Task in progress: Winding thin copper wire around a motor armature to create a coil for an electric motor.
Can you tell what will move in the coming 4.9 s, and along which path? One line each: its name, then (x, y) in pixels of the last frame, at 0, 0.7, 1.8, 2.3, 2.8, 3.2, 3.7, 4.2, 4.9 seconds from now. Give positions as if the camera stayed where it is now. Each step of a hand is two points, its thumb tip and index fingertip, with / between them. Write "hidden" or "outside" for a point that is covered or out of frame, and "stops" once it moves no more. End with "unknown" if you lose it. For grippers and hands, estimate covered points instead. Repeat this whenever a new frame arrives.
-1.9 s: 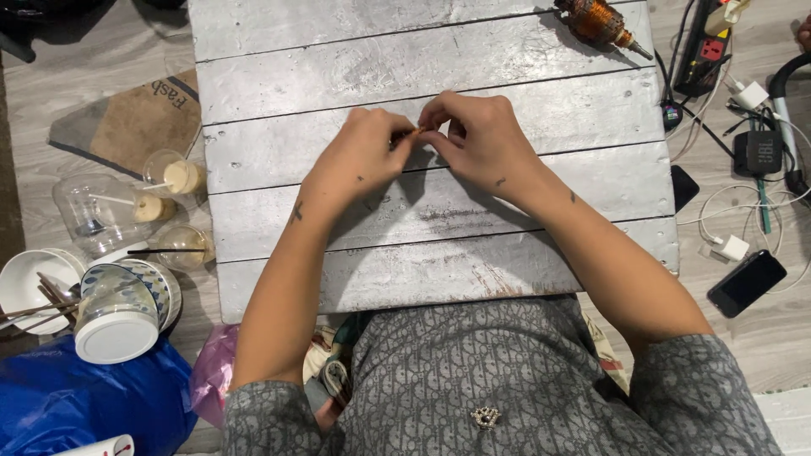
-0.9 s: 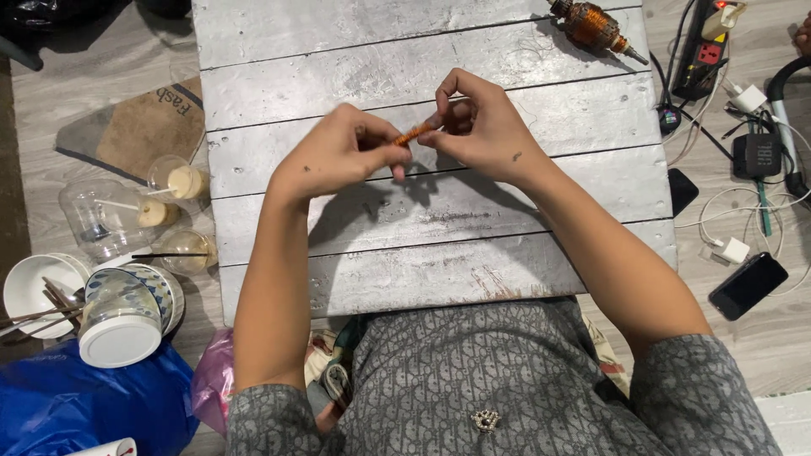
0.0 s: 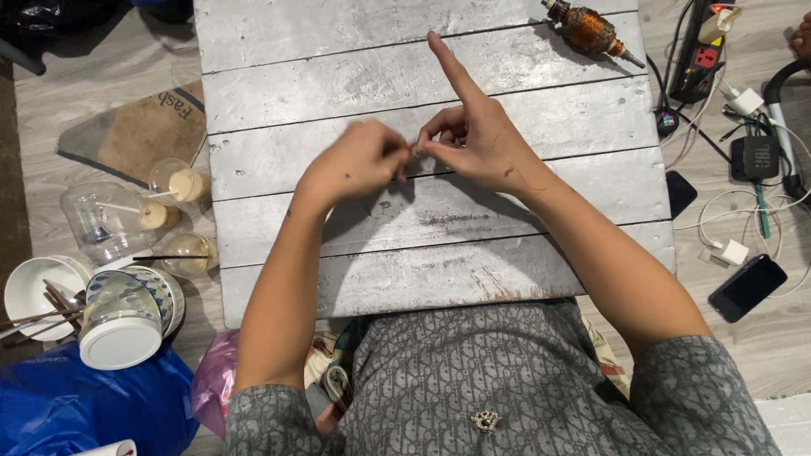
thin rod wound with copper wire: (409, 151) (410, 157) (407, 164) (393, 140) (380, 122) (403, 156) (417, 175) (419, 194) (413, 195)
left hand: (407, 156)/(405, 167) (407, 169)/(403, 173) (404, 182)/(407, 187) (391, 156)/(397, 163) (383, 135)/(384, 142) (403, 164)/(401, 167) (410, 191)/(409, 193) (415, 209)/(413, 212) (412, 211)/(419, 208)
right hand: (423, 149)/(433, 38) (430, 150)/(429, 146) (419, 144)/(419, 135) (414, 152)/(427, 148) (409, 156)/(421, 156) (410, 161)/(416, 151) (416, 149)/(421, 141) (418, 145)/(425, 137) (421, 153)/(427, 151)

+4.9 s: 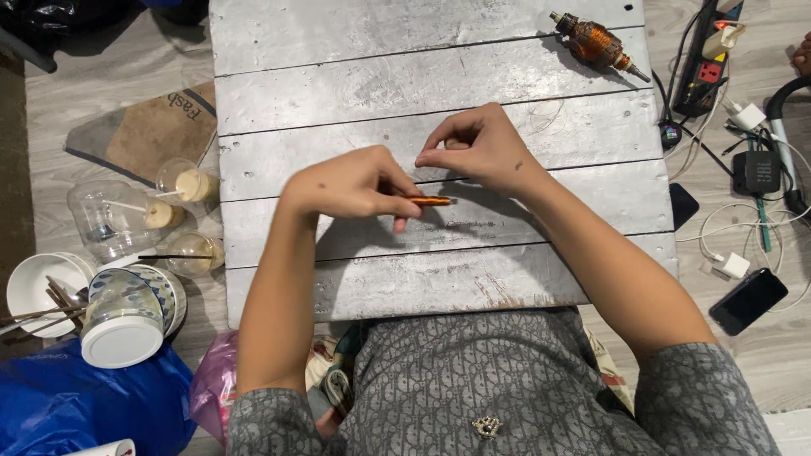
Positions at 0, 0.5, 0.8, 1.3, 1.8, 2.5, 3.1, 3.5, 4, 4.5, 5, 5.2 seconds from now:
thin rod wound with copper wire: (416, 200) (394, 109) (401, 135) (412, 121) (425, 176) (426, 189) (416, 155) (414, 175) (425, 191) (425, 168) (414, 127) (410, 105)
copper-wound motor armature: (596, 44) (596, 44) (596, 44) (596, 44) (596, 44) (596, 44) (596, 44) (596, 44) (595, 59) (604, 62) stops
left hand: (414, 215)/(421, 213) (388, 115)/(384, 120) (402, 143)/(399, 141) (405, 134)/(409, 114) (411, 174)/(415, 147) (419, 187)/(415, 154) (405, 158)/(392, 122) (406, 166)/(405, 140) (412, 189)/(413, 162) (410, 173)/(408, 145) (398, 137)/(412, 118) (420, 115)/(412, 104)
right hand: (424, 159)/(430, 157) (420, 154)/(425, 152) (428, 145)/(431, 141) (426, 158)/(430, 149) (440, 143)/(445, 133) (434, 154)/(434, 147) (432, 163)/(426, 154) (427, 177)/(425, 168) (438, 149)/(439, 139) (434, 164)/(433, 149) (433, 163)/(427, 152) (435, 140)/(434, 133)

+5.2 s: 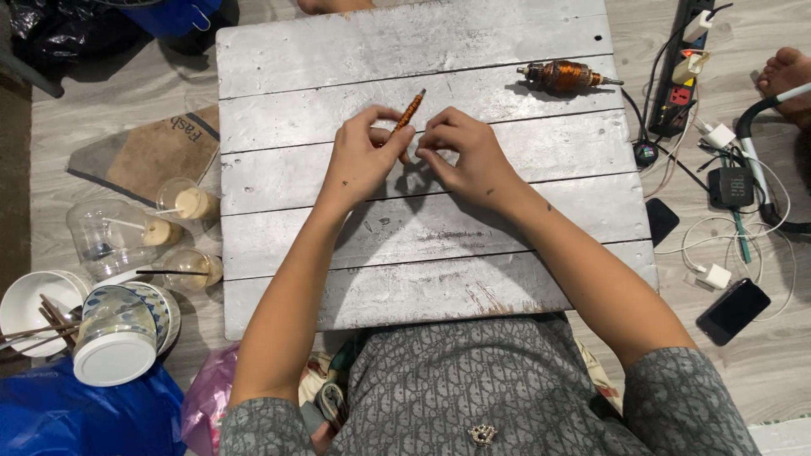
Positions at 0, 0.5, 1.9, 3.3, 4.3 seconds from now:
thin rod wound with copper wire: (402, 123) (384, 108) (389, 109) (226, 97) (353, 106)
copper-wound motor armature: (565, 77) (565, 77) (565, 77) (553, 84) (541, 75)
left hand: (410, 131)/(403, 122) (396, 117)/(396, 132) (400, 112)/(399, 130) (212, 67)/(232, 81) (358, 120)/(362, 124)
right hand: (424, 154)/(423, 147) (492, 90)/(476, 54) (498, 86)/(492, 90) (647, 211)/(648, 213) (498, 208)/(491, 197)

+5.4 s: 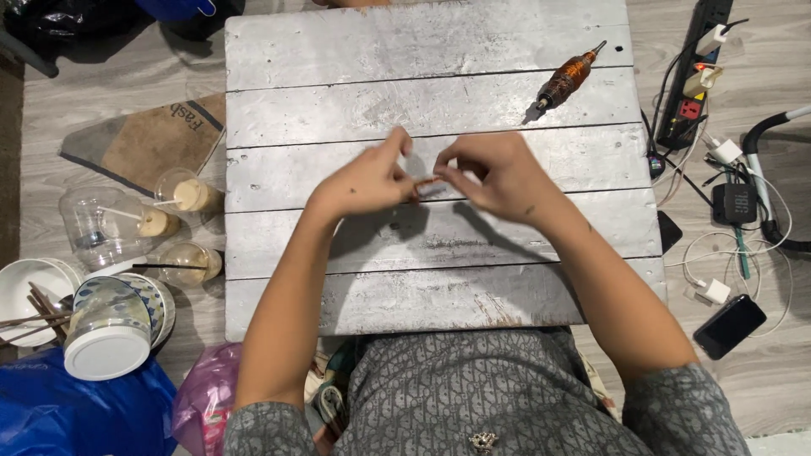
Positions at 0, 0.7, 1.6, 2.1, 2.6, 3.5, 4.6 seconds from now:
thin rod wound with copper wire: (419, 182) (407, 152) (422, 182) (421, 184) (427, 190) (443, 132) (426, 125)
left hand: (409, 181)/(407, 155) (391, 157)/(383, 131) (406, 183)/(415, 165) (408, 185)/(418, 173) (413, 190)/(430, 178) (452, 137)/(440, 150) (424, 83)/(426, 98)
right hand: (438, 173)/(440, 169) (435, 181)/(438, 177) (445, 183)/(449, 174) (447, 173)/(451, 165) (451, 168)/(454, 161) (538, 163)/(540, 113) (615, 231)/(600, 216)

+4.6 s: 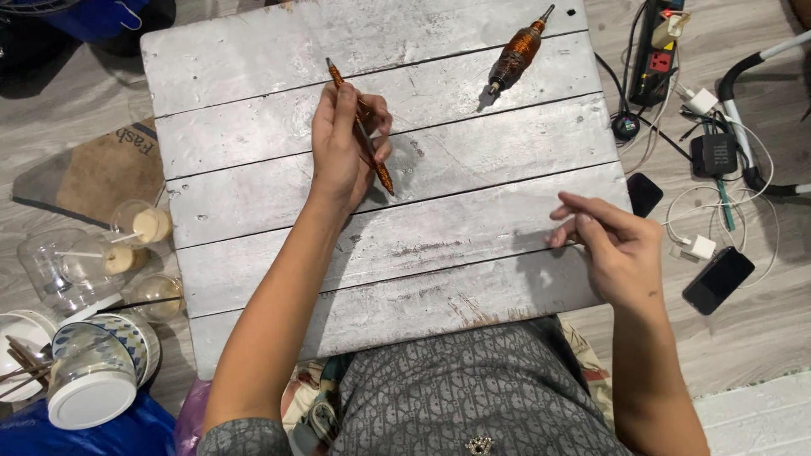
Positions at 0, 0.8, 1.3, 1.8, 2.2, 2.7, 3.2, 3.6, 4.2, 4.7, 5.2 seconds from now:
thin rod wound with copper wire: (361, 129) (343, 123) (343, 125) (342, 126) (343, 128) (344, 130) (345, 129) (346, 130) (347, 130) (346, 128) (339, 128)
left hand: (348, 85)/(356, 99) (324, 80)/(337, 94) (319, 78)/(333, 94) (322, 78)/(337, 92) (325, 79)/(340, 93) (329, 81)/(343, 93) (333, 84)/(349, 97) (333, 85)/(346, 99) (337, 85)/(349, 101) (337, 85)/(347, 98) (332, 84)/(340, 99)
right hand: (577, 214)/(561, 199) (596, 223)/(602, 203) (614, 221)/(625, 201) (591, 209)/(600, 182) (594, 206)/(586, 202) (612, 206)/(614, 244) (623, 185)/(603, 213) (619, 200)/(600, 205) (630, 185)/(603, 214) (632, 207)/(624, 186) (649, 222)/(642, 234)

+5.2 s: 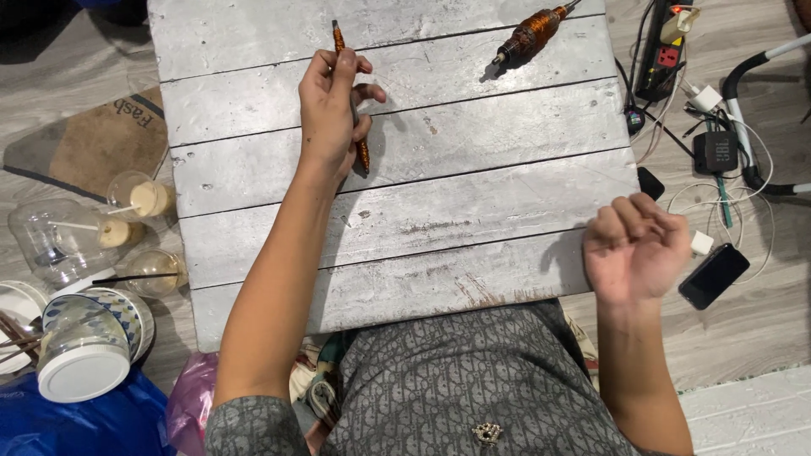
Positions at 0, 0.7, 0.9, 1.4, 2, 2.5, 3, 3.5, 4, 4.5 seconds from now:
thin rod wound with copper wire: (351, 99) (353, 97) (354, 98) (362, 100) (354, 97) (357, 98) (352, 98) (359, 105) (373, 111) (390, 117)
left hand: (348, 51)/(354, 69) (350, 50)/(354, 66) (349, 52)/(356, 67) (362, 55)/(364, 72) (347, 49)/(352, 67) (345, 52)/(354, 67) (336, 51)/(346, 65) (348, 58)/(359, 73) (381, 69)/(382, 88) (398, 79)/(398, 96)
right hand: (655, 209)/(648, 221) (635, 208)/(617, 232) (605, 219)/(594, 227) (595, 211)/(600, 203) (597, 224)/(598, 207) (657, 192)/(651, 224) (651, 219)/(646, 241) (663, 222)/(631, 208) (617, 226)/(603, 212) (480, 190)/(483, 158)

